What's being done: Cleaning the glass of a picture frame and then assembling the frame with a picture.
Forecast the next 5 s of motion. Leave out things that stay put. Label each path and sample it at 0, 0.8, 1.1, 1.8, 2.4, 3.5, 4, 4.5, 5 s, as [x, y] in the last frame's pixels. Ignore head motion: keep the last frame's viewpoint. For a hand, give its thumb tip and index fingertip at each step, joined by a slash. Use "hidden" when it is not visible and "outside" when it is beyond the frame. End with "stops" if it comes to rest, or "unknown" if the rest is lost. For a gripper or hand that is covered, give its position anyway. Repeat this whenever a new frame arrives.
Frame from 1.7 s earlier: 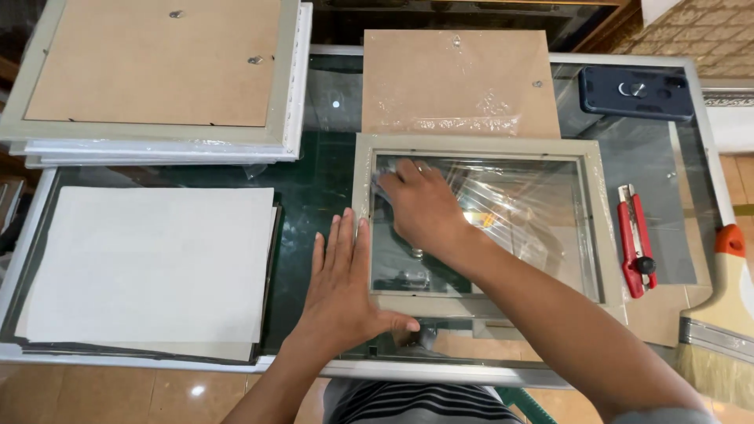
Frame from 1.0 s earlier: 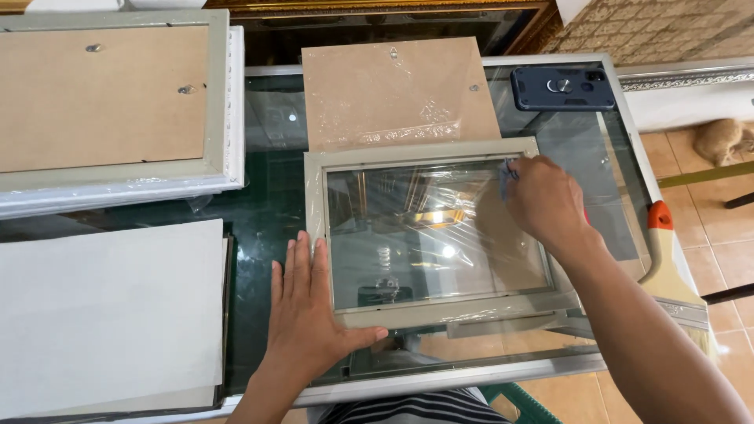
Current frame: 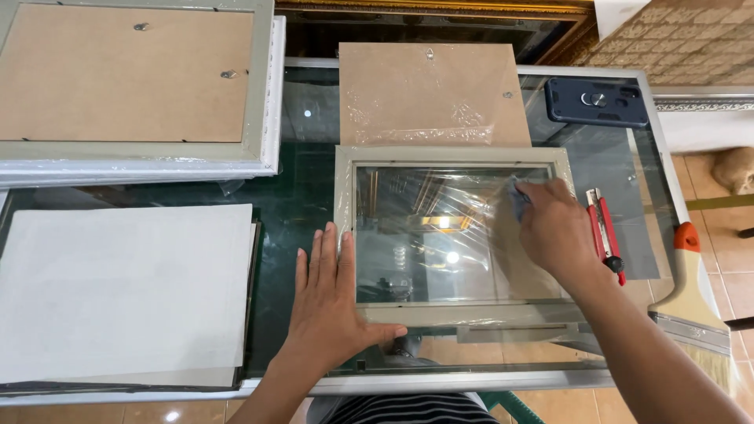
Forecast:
small blue-grey cloth: [517, 197] [371, 251] [374, 220] [541, 177] [540, 272] [399, 219] [543, 195] [402, 186] [421, 180]
right hand: [534, 214]/[521, 187] [392, 264]/[366, 246] [395, 225]/[369, 207] [559, 188]/[545, 168] [568, 286]/[537, 274] [403, 252]/[400, 220] [552, 214]/[548, 188] [401, 217]/[393, 183] [423, 207]/[416, 175]

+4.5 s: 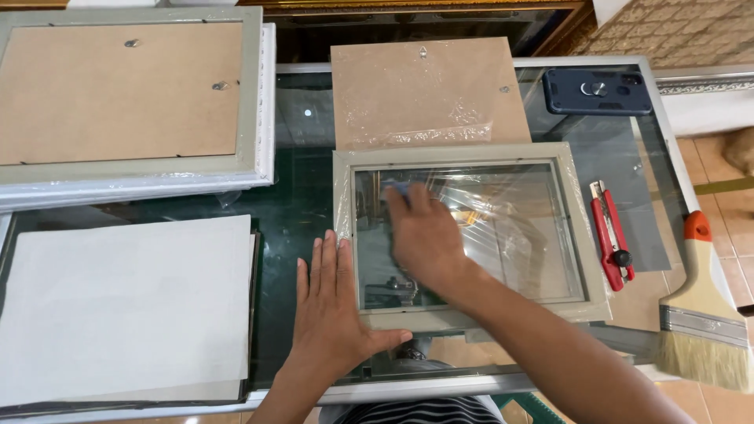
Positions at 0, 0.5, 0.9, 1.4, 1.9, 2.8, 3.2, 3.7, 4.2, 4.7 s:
small blue-grey cloth: [401, 191] [420, 184] [372, 228] [374, 168] [541, 172] [391, 247] [535, 225] [480, 206] [368, 195] [524, 180]
right hand: [401, 223]/[392, 189] [423, 212]/[414, 180] [396, 255]/[364, 233] [385, 192]/[372, 170] [558, 189]/[546, 170] [392, 287]/[383, 240] [544, 248]/[547, 213] [482, 225]/[473, 200] [355, 241]/[364, 203] [514, 203]/[515, 179]

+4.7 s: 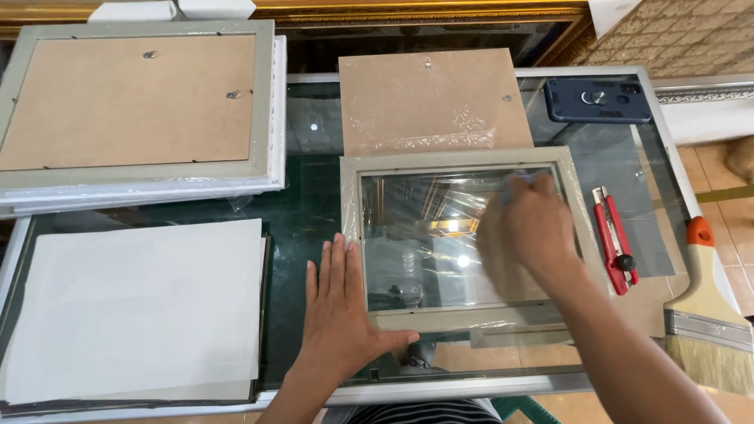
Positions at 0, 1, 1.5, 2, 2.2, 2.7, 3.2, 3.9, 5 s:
small blue-grey cloth: [521, 183] [372, 175] [539, 170] [527, 252] [395, 245] [472, 219] [403, 211] [448, 185] [369, 178]
right hand: [511, 205]/[512, 182] [383, 201]/[366, 177] [547, 190]/[533, 169] [533, 276]/[522, 237] [394, 313]/[389, 238] [472, 239]/[462, 213] [400, 245]/[396, 212] [445, 216]/[446, 182] [382, 206]/[363, 180]

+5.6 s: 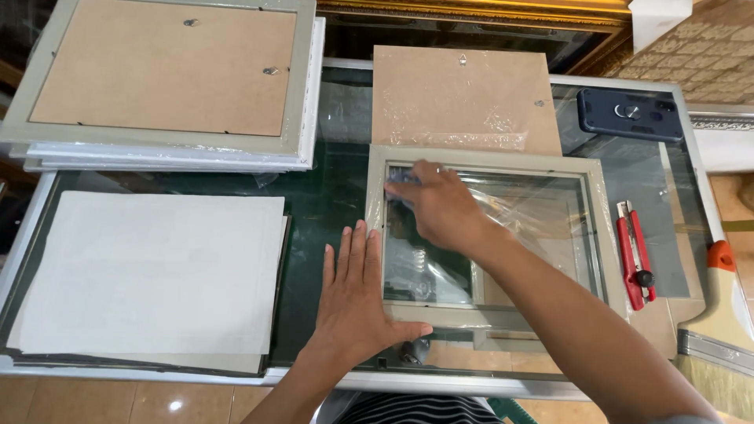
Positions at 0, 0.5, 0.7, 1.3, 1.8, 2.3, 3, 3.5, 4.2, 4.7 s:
small blue-grey cloth: [401, 181] [422, 275] [432, 190] [462, 204] [495, 285] [514, 236] [543, 256] [562, 184] [404, 246] [447, 251]
left hand: [430, 332]/[371, 234] [428, 334]/[371, 234] [429, 332]/[370, 235] [429, 330]/[371, 234] [428, 330]/[371, 232] [423, 329]/[370, 232] [421, 329]/[369, 231] [419, 330]/[365, 234] [427, 333]/[371, 235] [442, 265]/[445, 224]
right hand: [414, 199]/[391, 186] [453, 300]/[420, 286] [456, 200]/[430, 192] [488, 217]/[463, 211] [529, 308]/[498, 298] [540, 254]/[516, 242] [569, 273]/[550, 263] [568, 209]/[567, 194] [424, 272]/[396, 251] [461, 253]/[458, 226]

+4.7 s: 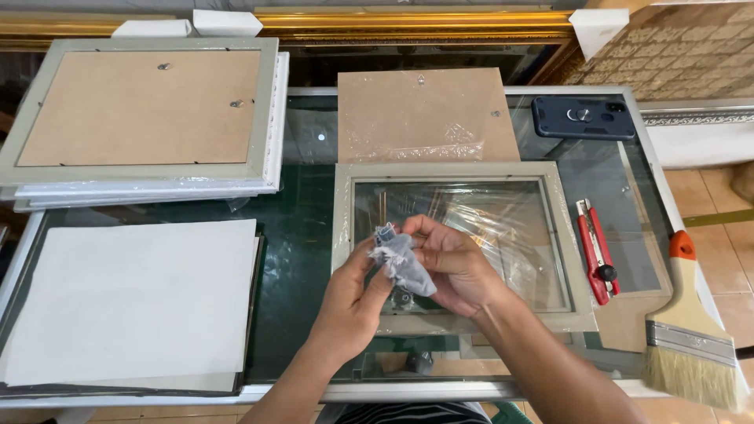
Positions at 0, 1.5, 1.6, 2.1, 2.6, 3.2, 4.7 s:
small blue-grey cloth: [399, 259] [425, 195] [436, 195] [488, 196] [534, 192] [542, 195] [541, 252]
left hand: [394, 273]/[397, 234] [429, 225]/[423, 193] [439, 225]/[434, 192] [486, 226]/[483, 193] [529, 224]/[527, 191] [530, 206]/[536, 179] [518, 251]/[543, 240]
right hand: [412, 260]/[407, 235] [555, 189]/[550, 178] [555, 189]/[550, 179] [557, 192]/[549, 180] [554, 198]/[547, 180] stops

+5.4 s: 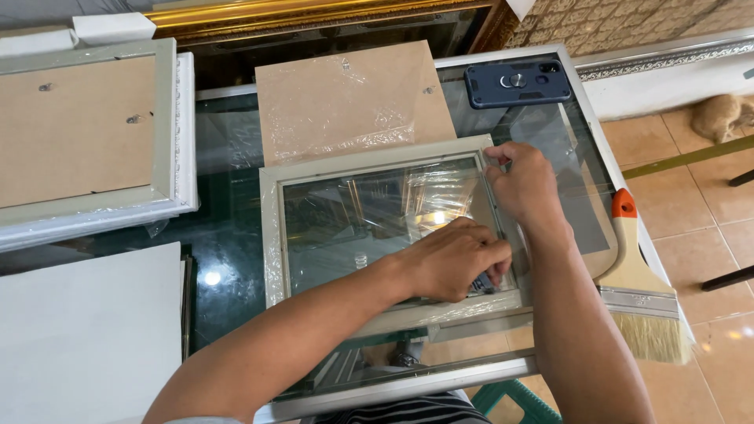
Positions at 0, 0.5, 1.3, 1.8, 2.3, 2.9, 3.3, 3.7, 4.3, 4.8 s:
small blue-grey cloth: [483, 280] [406, 298] [325, 244] [459, 185] [351, 239] [305, 255] [430, 201] [293, 213] [429, 183] [374, 193]
left hand: [464, 284]/[495, 270] [387, 304]/[417, 289] [330, 248]/[313, 237] [269, 198]/[262, 178] [288, 195]/[271, 172] [286, 196]/[271, 172] [283, 194]/[273, 172] [278, 196]/[270, 171] [285, 200]/[273, 173] [276, 199]/[270, 173]
right hand: [492, 172]/[488, 157] [490, 172]/[487, 156] [337, 292]/[337, 224] [469, 205]/[468, 179] [360, 261]/[359, 249] [320, 279]/[309, 265] [441, 221]/[435, 201] [310, 223]/[292, 210] [440, 200]/[431, 182] [370, 218]/[379, 188]

